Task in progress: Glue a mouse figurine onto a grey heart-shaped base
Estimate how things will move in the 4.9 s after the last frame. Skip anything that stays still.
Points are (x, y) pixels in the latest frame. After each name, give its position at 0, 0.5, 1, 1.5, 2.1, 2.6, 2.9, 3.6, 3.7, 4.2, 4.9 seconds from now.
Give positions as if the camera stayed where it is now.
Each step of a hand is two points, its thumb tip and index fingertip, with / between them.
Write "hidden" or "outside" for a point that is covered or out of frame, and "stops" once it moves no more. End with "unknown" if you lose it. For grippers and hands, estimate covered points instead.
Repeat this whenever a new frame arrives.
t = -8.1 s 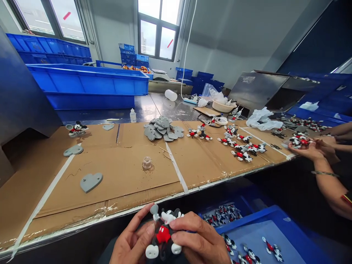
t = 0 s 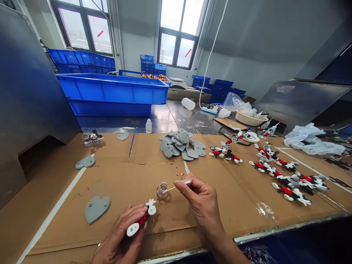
wooden cotton swab: (177, 186) (167, 204) (168, 206) (175, 182) (169, 197) (145, 222) (145, 224) (173, 183) (174, 183) (163, 209) (167, 192)
right hand: (176, 182)/(178, 193) (163, 198)/(165, 207) (167, 198)/(168, 207) (174, 177)/(176, 188) (168, 190)/(170, 200) (142, 214)/(146, 228) (142, 218)/(141, 228) (171, 179)/(174, 190) (172, 179)/(175, 190) (159, 202)/(161, 214) (167, 187)/(168, 198)

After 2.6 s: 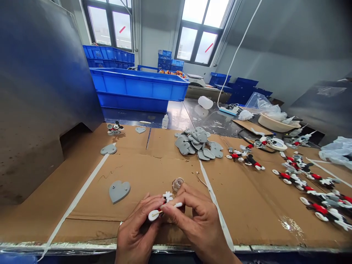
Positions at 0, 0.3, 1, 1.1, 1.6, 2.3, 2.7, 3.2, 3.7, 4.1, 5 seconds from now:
wooden cotton swab: (168, 210) (168, 212) (192, 179) (192, 179) (185, 201) (188, 186) (192, 180) (188, 199) (194, 189) (194, 178) (189, 197)
right hand: (165, 202)/(168, 215) (165, 206)/(164, 215) (190, 175)/(192, 186) (191, 175)/(193, 186) (181, 194)/(183, 205) (188, 181)/(189, 192) (191, 174)/(194, 187) (186, 192)/(187, 202) (193, 183)/(194, 195) (194, 174)/(195, 186) (188, 189)/(191, 201)

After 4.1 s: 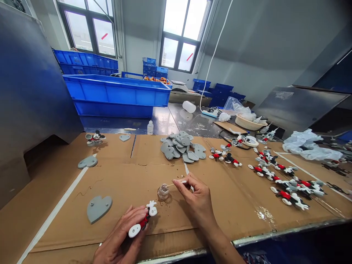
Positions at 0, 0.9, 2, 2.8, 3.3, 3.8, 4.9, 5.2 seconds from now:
wooden cotton swab: (177, 183) (170, 203) (177, 184) (169, 203) (179, 184) (177, 185) (153, 221) (153, 221)
right hand: (176, 179)/(178, 191) (170, 196)/(173, 208) (176, 179)/(180, 192) (168, 196)/(172, 209) (178, 180)/(181, 194) (175, 179)/(179, 193) (154, 212)/(155, 226) (154, 212)/(156, 225)

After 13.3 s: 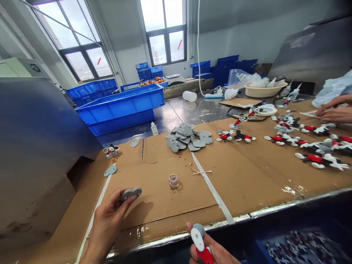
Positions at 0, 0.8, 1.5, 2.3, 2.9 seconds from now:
grey heart-shaped base: (131, 194) (166, 177) (170, 179) (158, 170) (168, 170)
left hand: (135, 196)/(132, 190) (161, 181)/(167, 173) (164, 183)/(172, 178) (156, 175)/(158, 165) (162, 177)/(169, 167)

